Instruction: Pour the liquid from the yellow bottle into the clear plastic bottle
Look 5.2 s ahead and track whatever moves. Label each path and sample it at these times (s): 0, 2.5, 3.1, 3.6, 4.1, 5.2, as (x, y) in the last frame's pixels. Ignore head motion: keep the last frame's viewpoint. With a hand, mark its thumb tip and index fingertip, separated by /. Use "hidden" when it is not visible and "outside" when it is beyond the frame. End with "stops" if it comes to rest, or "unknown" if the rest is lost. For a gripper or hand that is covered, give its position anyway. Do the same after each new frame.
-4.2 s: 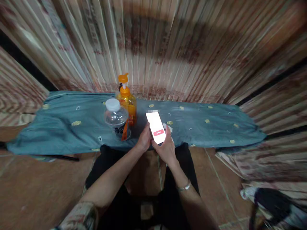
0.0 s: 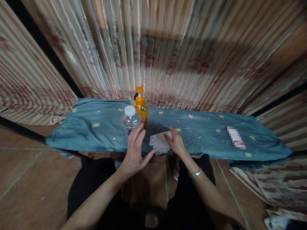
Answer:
yellow bottle: (141, 113) (160, 116) stops
orange pump dispenser with tube: (140, 95) (166, 98) (166, 99) (166, 98) (166, 99) (284, 66)
left hand: (152, 148)/(144, 131) (163, 123)/(155, 114) (164, 123)/(155, 113) stops
right hand: (164, 134)/(164, 128) (157, 106)/(164, 101) (158, 104)/(160, 102) (157, 105)/(162, 100) (157, 106)/(163, 103) (252, 79)/(262, 72)

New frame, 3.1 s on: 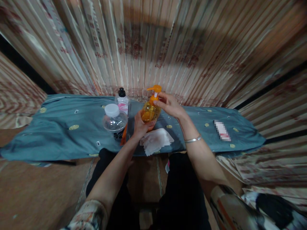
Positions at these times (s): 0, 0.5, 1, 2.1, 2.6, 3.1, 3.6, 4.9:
orange pump dispenser with tube: (155, 95) (155, 95) (155, 95) (288, 58) (180, 124) (177, 121) stops
left hand: (154, 121)/(144, 111) (154, 121)/(144, 111) (154, 122)/(144, 111) (153, 121)/(142, 109) (153, 122)/(141, 108) (153, 124)/(139, 108) (144, 147)/(125, 130) (127, 131)/(113, 117)
right hand: (147, 101)/(149, 98) (145, 103)/(151, 96) (146, 103)/(153, 99) (253, 73)/(260, 66) (182, 127)/(176, 123) (184, 124)/(176, 118) (138, 121)/(135, 115) (113, 115)/(112, 114)

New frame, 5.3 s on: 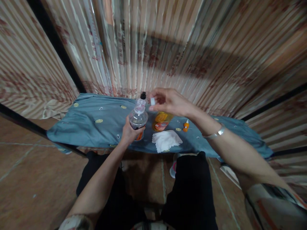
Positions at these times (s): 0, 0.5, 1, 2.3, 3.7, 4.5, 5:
yellow bottle: (163, 119) (163, 119) (163, 119) (163, 119) (173, 127) (170, 127) (169, 126)
large clear plastic bottle with orange label: (138, 122) (136, 122) (137, 123) (139, 113) (143, 124) (143, 128) (141, 127)
white bottle cap: (153, 101) (197, 140) hidden (199, 141) stops
left hand: (144, 128)/(132, 114) (144, 127)/(131, 114) (143, 134)/(131, 119) (126, 118)/(134, 120) (128, 128)/(137, 127) (128, 130)/(132, 130) unknown
right hand: (146, 112)/(148, 104) (192, 137)/(196, 139) (183, 134)/(187, 130) (127, 112)/(146, 97) (166, 132)/(175, 128) (164, 134)/(172, 128) (163, 134)/(171, 128)

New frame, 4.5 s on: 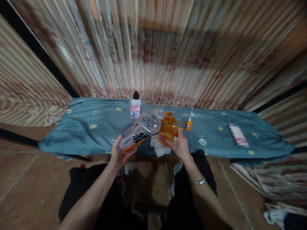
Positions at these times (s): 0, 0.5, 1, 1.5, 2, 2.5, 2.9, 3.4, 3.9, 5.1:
large clear plastic bottle with orange label: (140, 131) (138, 131) (135, 130) (132, 130) (133, 128) (133, 129) (135, 127) (134, 128) stops

